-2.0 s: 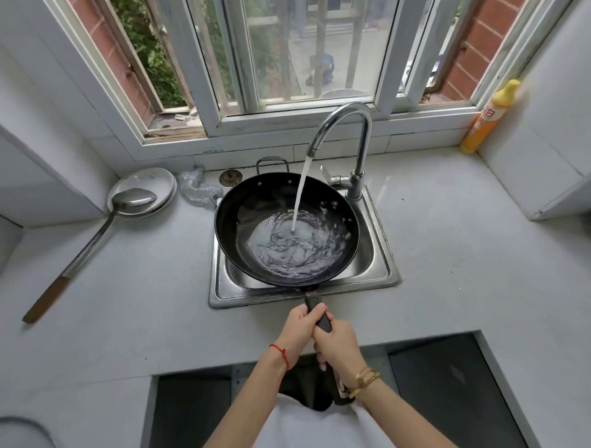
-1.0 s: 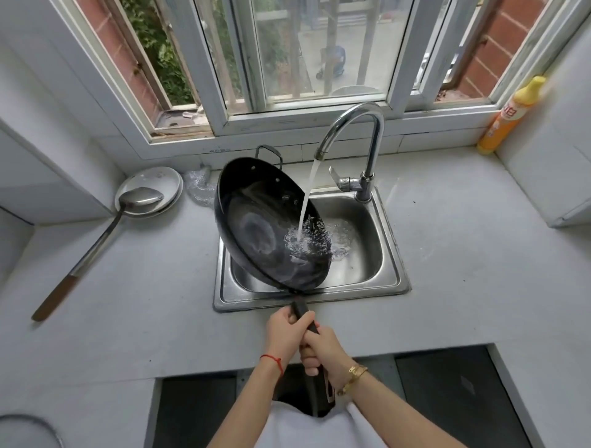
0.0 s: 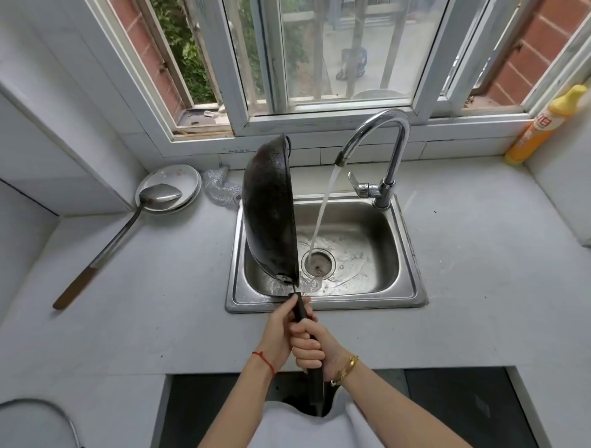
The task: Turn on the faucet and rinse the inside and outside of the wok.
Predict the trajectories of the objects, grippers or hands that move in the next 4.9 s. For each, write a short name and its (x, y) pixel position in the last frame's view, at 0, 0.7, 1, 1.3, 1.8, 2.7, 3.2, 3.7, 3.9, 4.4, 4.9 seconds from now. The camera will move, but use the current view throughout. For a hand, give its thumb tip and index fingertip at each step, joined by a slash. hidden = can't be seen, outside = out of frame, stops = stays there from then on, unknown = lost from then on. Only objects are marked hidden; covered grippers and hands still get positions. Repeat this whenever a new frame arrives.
black wok with long handle: (271, 211) (298, 216) (298, 225) (301, 227) (323, 219) (326, 216) (311, 208) (319, 219) (324, 223) (329, 228) (318, 228)
left hand: (299, 295)/(311, 306) (320, 307)/(323, 311) (323, 314)/(325, 322) (323, 312)/(322, 316) (340, 301)/(336, 300) (338, 294)/(335, 295) (327, 288)/(323, 290) (335, 300)/(331, 300) (338, 304)/(334, 303) (343, 309)/(339, 311) (334, 311)/(333, 314)
right hand: (285, 329)/(311, 338) (307, 327)/(310, 344) (310, 331)/(313, 348) (307, 332)/(311, 347) (322, 322)/(329, 336) (320, 315)/(325, 329) (310, 309)/(316, 322) (318, 322)/(325, 333) (321, 327)/(328, 340) (326, 331)/(333, 347) (319, 331)/(324, 347)

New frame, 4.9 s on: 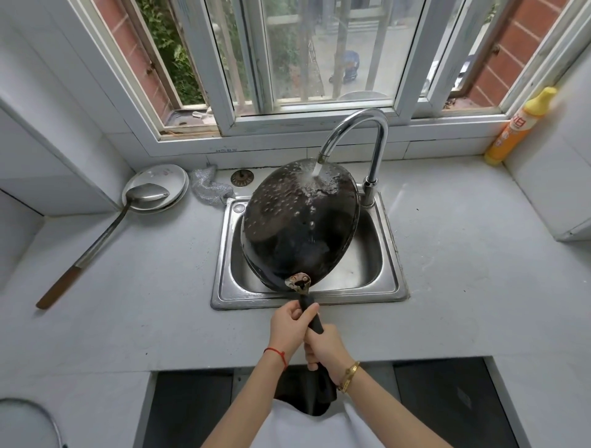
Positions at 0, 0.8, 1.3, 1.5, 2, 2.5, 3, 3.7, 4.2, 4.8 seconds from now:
black wok with long handle: (300, 224) (275, 221) (277, 205) (291, 207) (301, 215) (292, 229) (292, 236) (295, 241) (300, 233) (295, 228)
left hand: (316, 305)/(315, 308) (302, 305)/(306, 310) (310, 296)/(322, 297) (317, 296)/(331, 298) (320, 297)/(337, 302) (305, 304)/(326, 308) (304, 310)/(323, 317) (318, 318)/(327, 327) (323, 318)/(332, 318) (323, 312)/(330, 317)
right hand: (301, 324)/(305, 340) (290, 323)/(292, 336) (305, 316)/(303, 318) (315, 317)/(313, 316) (317, 321)/(316, 323) (304, 330)/(305, 337) (299, 332)/(302, 341) (307, 339)/(306, 346) (314, 333)/(312, 345) (313, 331)/(314, 338)

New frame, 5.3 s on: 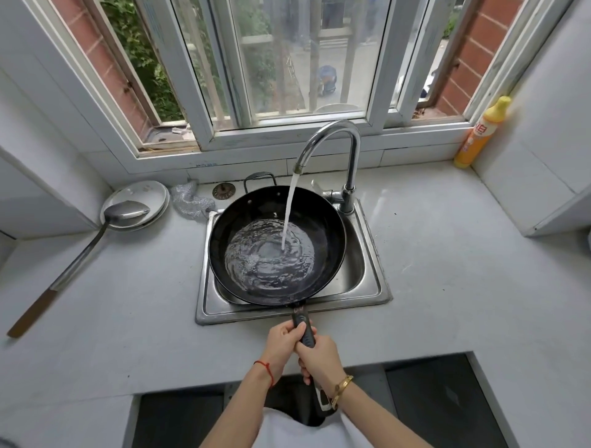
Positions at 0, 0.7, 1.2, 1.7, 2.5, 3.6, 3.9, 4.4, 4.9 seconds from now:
black wok with long handle: (277, 245) (280, 247) (281, 247) (281, 246) (283, 245) (280, 249) (280, 249) (281, 249) (259, 246)
right hand: (296, 344)/(298, 354) (291, 346)/(291, 356) (321, 261)/(315, 274) (331, 193)/(309, 197) (343, 188)/(320, 194) (291, 352)/(291, 357) (292, 343)/(293, 354) (299, 343)/(299, 350) (290, 347)/(291, 356)

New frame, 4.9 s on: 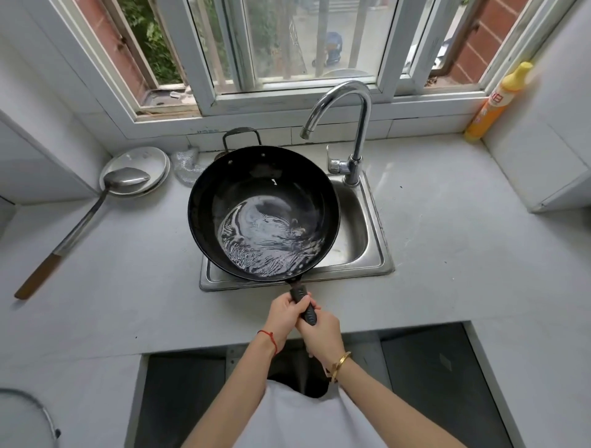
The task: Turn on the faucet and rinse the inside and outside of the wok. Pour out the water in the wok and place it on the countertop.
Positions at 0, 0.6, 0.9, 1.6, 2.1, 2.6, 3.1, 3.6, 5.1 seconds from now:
black wok with long handle: (264, 213) (278, 215) (272, 211) (265, 200) (247, 169) (246, 159) (239, 170) (237, 174) (234, 177)
left hand: (309, 301)/(311, 298) (315, 298)/(319, 300) (314, 296)/(314, 300) (301, 297)/(297, 298) (284, 273)/(280, 283) (273, 273)/(270, 279) (267, 278)/(265, 285) stops
right hand: (294, 312)/(295, 320) (301, 310)/(301, 321) (297, 311)/(299, 322) (282, 315)/(295, 321) (257, 293)/(282, 315) (245, 293)/(272, 320) (241, 296)/(267, 323) stops

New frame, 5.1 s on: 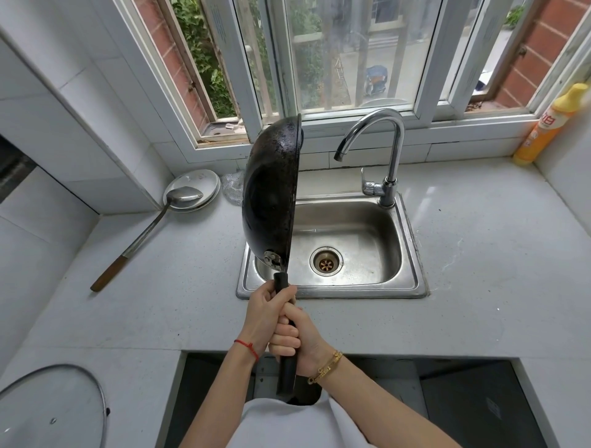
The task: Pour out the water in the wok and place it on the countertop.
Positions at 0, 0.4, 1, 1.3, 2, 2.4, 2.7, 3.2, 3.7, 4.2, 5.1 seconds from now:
black wok with long handle: (272, 192) (273, 192) (275, 192) (271, 199) (248, 233) (224, 261) (239, 268) (377, 297) outside outside hidden
left hand: (295, 286)/(293, 293) (297, 284)/(295, 290) (300, 283)/(299, 290) (301, 287)/(299, 293) (294, 324)/(306, 324) (277, 376)/(287, 369) (280, 413)/(292, 402) outside outside outside outside
right hand: (270, 302)/(290, 328) (272, 303)/(292, 325) (275, 300)/(295, 322) (275, 306)/(298, 326) (282, 355)/(288, 363) (255, 396)/(256, 398) (257, 429)/(255, 426) outside outside outside outside

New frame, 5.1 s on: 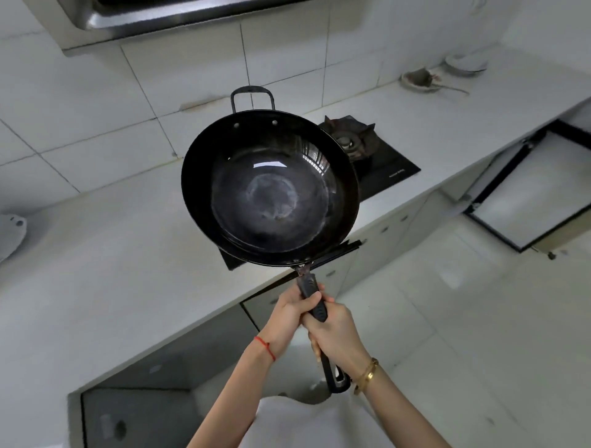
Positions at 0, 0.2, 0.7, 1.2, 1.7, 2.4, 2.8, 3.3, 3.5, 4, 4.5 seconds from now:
black wok with long handle: (271, 188) (320, 178) (448, 142) (475, 119) (452, 80) (435, 83) (431, 83) (426, 86) (424, 87) (427, 86) (431, 85)
left hand: (320, 296)/(325, 291) (363, 285)/(363, 281) (486, 239)/(488, 236) (502, 195)/(503, 195) (481, 140)/(482, 138) (473, 125)/(470, 127) (470, 119)/(466, 121) (464, 121)/(460, 124) (463, 122)/(459, 124) (462, 121)/(456, 126) (462, 131)/(452, 127)
right hand: (307, 314)/(308, 325) (347, 302)/(346, 310) (471, 255)/(468, 251) (491, 206)/(488, 203) (475, 144)/(475, 142) (470, 131)/(467, 131) (468, 126)/(463, 128) (462, 128)/(458, 130) (461, 130)/(457, 131) (459, 132)/(462, 135) (471, 129)/(463, 124)

